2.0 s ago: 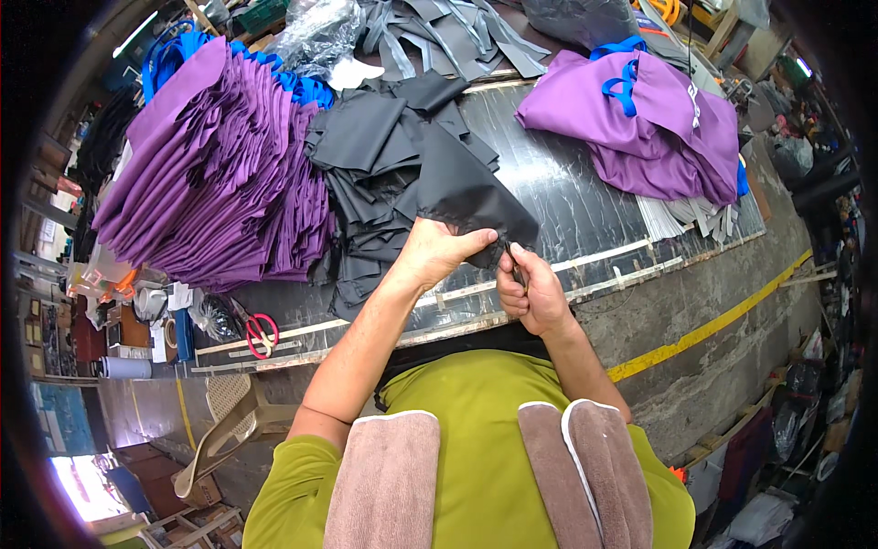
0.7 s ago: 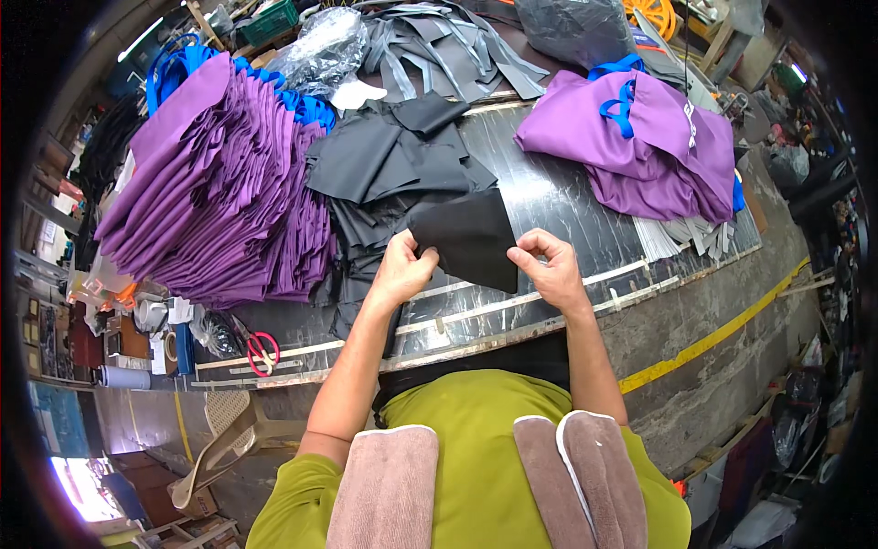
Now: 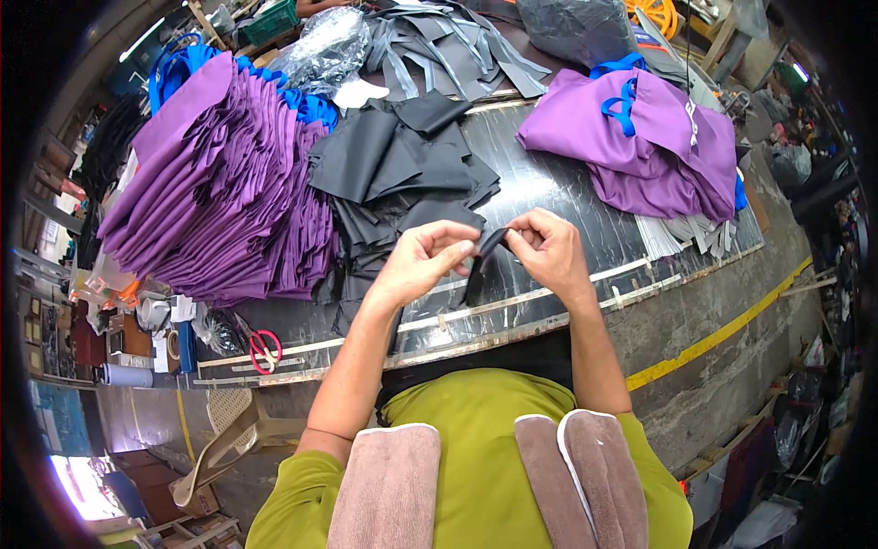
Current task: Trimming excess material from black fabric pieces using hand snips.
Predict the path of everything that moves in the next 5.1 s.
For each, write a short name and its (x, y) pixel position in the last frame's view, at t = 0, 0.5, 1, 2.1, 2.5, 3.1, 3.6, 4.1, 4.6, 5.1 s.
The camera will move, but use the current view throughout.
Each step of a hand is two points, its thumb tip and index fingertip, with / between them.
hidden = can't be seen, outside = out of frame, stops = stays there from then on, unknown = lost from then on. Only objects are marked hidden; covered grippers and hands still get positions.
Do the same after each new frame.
black fabric piece: (481, 258) (479, 250) (465, 230) (479, 262) (495, 257) (481, 263) (479, 264) (480, 264) (426, 225) (458, 224)
left hand: (468, 248)/(476, 234) (455, 248)/(456, 247) (456, 241)/(455, 229) (463, 237)/(470, 246) (470, 246)/(485, 250) (467, 268)/(489, 249) (463, 254)/(476, 241) (459, 266)/(481, 254) (405, 223)/(415, 221) (372, 223)/(382, 230)
right hand: (514, 233)/(518, 231) (506, 216)/(518, 217) (508, 232)/(496, 222) (509, 246)/(491, 244) (509, 231)/(494, 235) (490, 233)/(481, 242) (511, 229)/(496, 238) (500, 237)/(490, 250) (542, 226)/(541, 223) (500, 224)/(506, 216)

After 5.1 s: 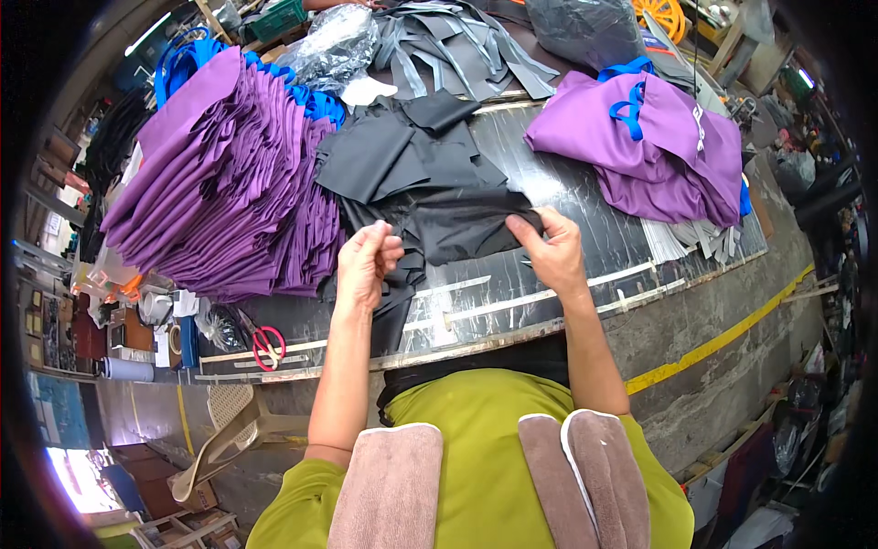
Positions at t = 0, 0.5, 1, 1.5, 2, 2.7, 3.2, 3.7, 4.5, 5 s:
black fabric piece: (466, 224) (489, 240) (487, 246) (485, 257) (491, 268) (483, 236) (496, 259) (502, 247) stops
left hand: (380, 222)/(390, 228) (432, 224)/(435, 210) (451, 259)/(454, 243) (418, 250)/(404, 248) (434, 268)/(433, 256) (447, 229)/(439, 221) (458, 247)/(465, 238) (457, 239)/(448, 233) (427, 207)/(436, 211) (443, 227)/(451, 239)
right hand: (508, 225)/(514, 217) (536, 219)/(527, 234) (533, 232)/(520, 240) (518, 245)/(509, 246) (517, 251)/(509, 244) (517, 264)/(511, 250) (531, 243)/(500, 238) (530, 268)/(509, 243) (537, 252)/(524, 239) (549, 235)/(535, 227)

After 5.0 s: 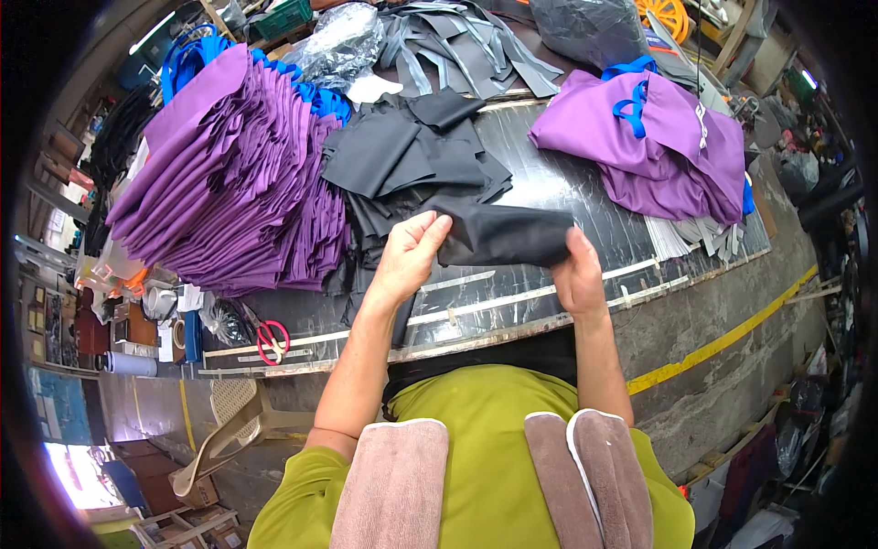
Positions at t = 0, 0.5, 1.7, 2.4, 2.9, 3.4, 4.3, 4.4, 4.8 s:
black fabric piece: (502, 236) (490, 250) (501, 255) (501, 259) (510, 252) (507, 254) (509, 271) (511, 275) (513, 281)
left hand: (447, 221)/(455, 233) (465, 236)/(472, 231) (485, 241)/(490, 237) (475, 233)/(482, 228) (492, 249)/(495, 236) (489, 240)/(496, 238) (499, 239)/(503, 245) (503, 242)/(506, 249) (502, 243)/(507, 252)
right hand: (552, 230)/(538, 222) (523, 249)/(509, 241) (510, 276)/(505, 249) (514, 271)/(501, 256) (538, 245)/(522, 234) (510, 276)/(501, 245) (526, 296)/(499, 258) (527, 295)/(498, 258) (532, 298)/(500, 265)

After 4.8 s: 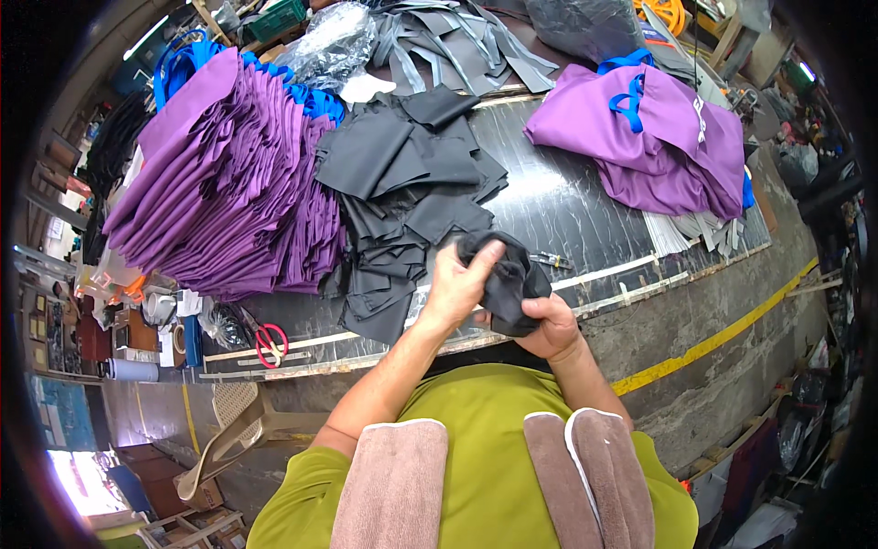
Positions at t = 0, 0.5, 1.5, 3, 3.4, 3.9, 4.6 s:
black fabric piece: (509, 281) (510, 288) (496, 280) (508, 300) (514, 316) (498, 314) (481, 279)
left hand: (498, 243)/(503, 252) (512, 254)/(509, 259) (479, 247)/(480, 253) (515, 263)/(517, 252) (525, 285)/(539, 264) (485, 263)/(478, 260) (480, 235)/(488, 229)
right hand: (528, 299)/(496, 265) (523, 305)/(486, 271) (530, 300)/(494, 267) (512, 289)/(500, 260) (538, 307)/(500, 273) (510, 315)/(488, 270) (502, 252)/(486, 244)

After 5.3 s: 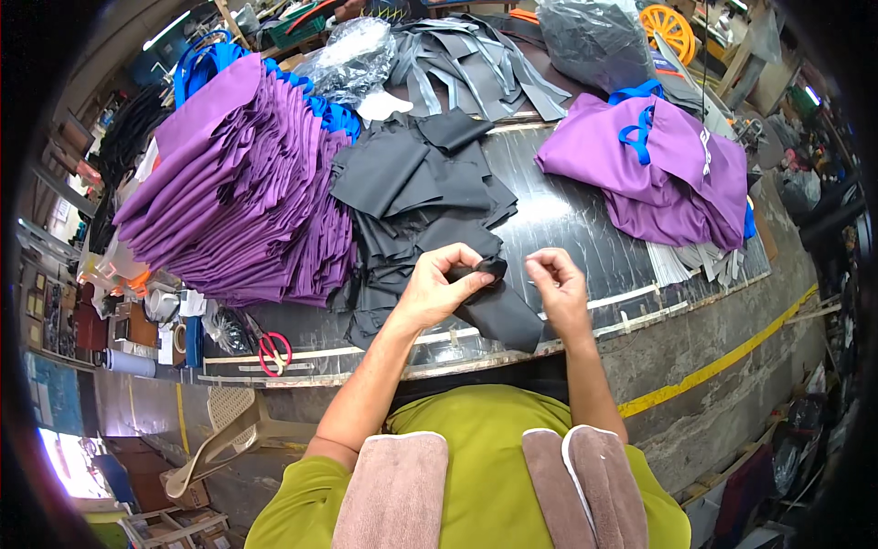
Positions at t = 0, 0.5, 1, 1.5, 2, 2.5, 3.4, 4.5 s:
black fabric piece: (497, 305) (495, 307) (494, 311) (493, 304) (493, 262) (488, 278) (489, 287) (470, 323)
left hand: (487, 275)/(484, 271) (487, 282)/(487, 279) (489, 292)/(477, 289) (486, 278)/(485, 279) (485, 282)/(481, 283) (485, 274)/(481, 280) (475, 269)/(475, 251) (481, 277)/(475, 279)
right hand: (524, 268)/(522, 267) (503, 282)/(510, 268) (504, 290)/(504, 276) (508, 292)/(513, 288) (505, 288)/(509, 274) (515, 282)/(513, 277) (511, 279)/(517, 275) (520, 281)/(516, 275)

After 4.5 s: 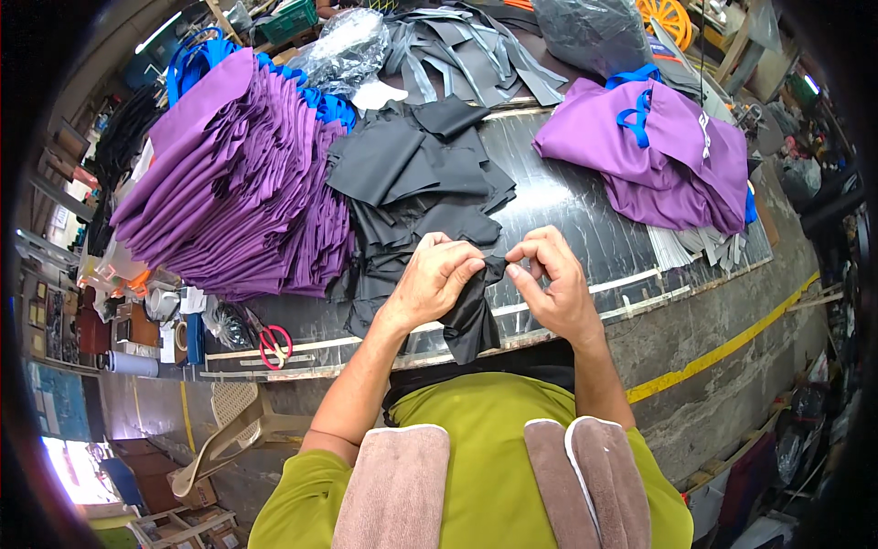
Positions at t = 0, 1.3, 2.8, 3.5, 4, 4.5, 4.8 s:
black fabric piece: (471, 309) (466, 316) (458, 306) (451, 310) (464, 312) (462, 325) (455, 328)
left hand: (480, 262)/(475, 263) (494, 275)/(483, 273) (490, 289)/(473, 280) (498, 274)/(491, 273) (514, 272)/(507, 272) (499, 294)/(486, 293) (490, 307)/(476, 301)
right hand: (520, 265)/(516, 259) (522, 282)/(517, 283) (511, 298)/(508, 274) (510, 294)/(507, 303) (511, 296)/(509, 294) (524, 287)/(522, 302) (532, 285)/(523, 254)

